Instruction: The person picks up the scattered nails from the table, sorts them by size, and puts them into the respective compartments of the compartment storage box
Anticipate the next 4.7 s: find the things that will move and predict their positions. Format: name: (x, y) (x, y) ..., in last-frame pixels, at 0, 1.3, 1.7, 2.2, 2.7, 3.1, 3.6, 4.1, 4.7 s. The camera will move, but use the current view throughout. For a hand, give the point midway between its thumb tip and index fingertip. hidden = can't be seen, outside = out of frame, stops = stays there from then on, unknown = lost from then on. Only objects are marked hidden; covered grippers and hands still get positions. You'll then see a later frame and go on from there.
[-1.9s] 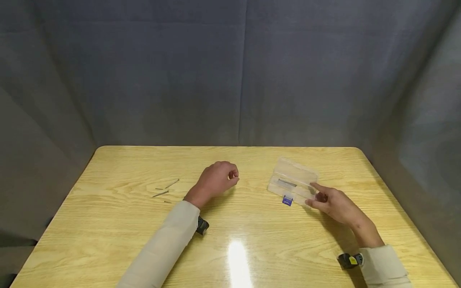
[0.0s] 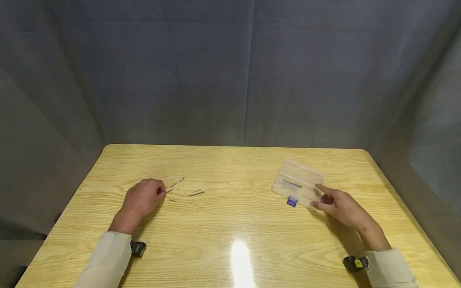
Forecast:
long silver nail: (166, 192) (167, 193) (169, 191) (184, 189) (207, 188) (223, 188) (239, 189) (256, 189) (271, 187)
left hand: (170, 191) (168, 195) (171, 193) (185, 190) (205, 188) (220, 187) (234, 188) (251, 188) (263, 186)

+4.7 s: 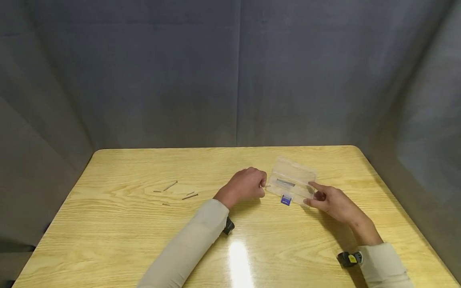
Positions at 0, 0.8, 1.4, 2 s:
long silver nail: (265, 186) (286, 184) (282, 185) (278, 187)
left hand: (257, 185) (276, 182) (274, 181) (265, 181)

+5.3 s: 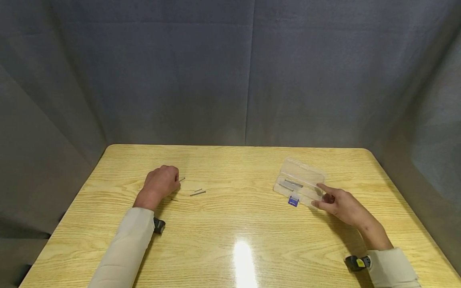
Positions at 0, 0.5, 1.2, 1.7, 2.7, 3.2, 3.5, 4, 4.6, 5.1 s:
long silver nail: (180, 181) (182, 180) (183, 178) (194, 173) (224, 177) (235, 179) (245, 180) (263, 182) (282, 184) (291, 184)
left hand: (180, 181) (182, 182) (183, 181) (197, 176) (222, 178) (235, 180) (243, 181) (260, 182) (277, 180) (284, 181)

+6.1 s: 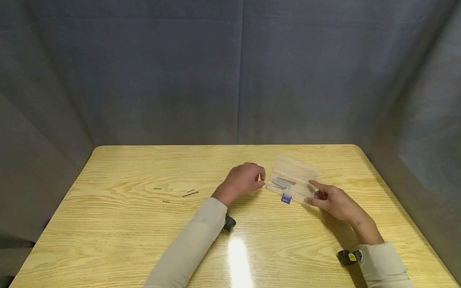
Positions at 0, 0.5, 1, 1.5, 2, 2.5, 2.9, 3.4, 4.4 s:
left hand: (263, 181) (247, 181) (233, 184) (216, 183) (203, 185) (194, 190) (192, 190) (190, 190) (195, 188)

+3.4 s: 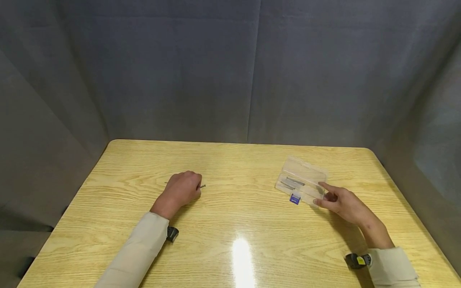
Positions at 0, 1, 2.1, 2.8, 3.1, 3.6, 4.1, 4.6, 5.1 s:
long silver nail: (200, 187) (205, 184) (229, 184) (252, 183) (260, 184) (271, 185) (282, 184) (289, 183) (293, 184)
left hand: (200, 186) (204, 184) (227, 181) (250, 179) (259, 180) (267, 181) (275, 180) (281, 178) (286, 179)

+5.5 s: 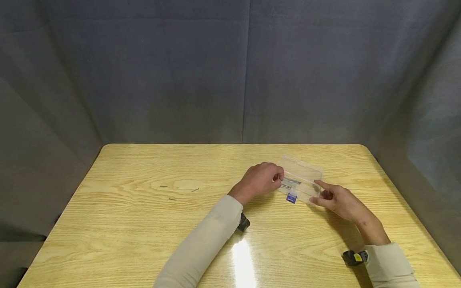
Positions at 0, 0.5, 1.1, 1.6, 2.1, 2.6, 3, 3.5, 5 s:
left hand: (277, 179) (268, 180) (244, 183) (223, 186) (205, 186) (188, 185) (178, 185) (168, 184) (163, 188)

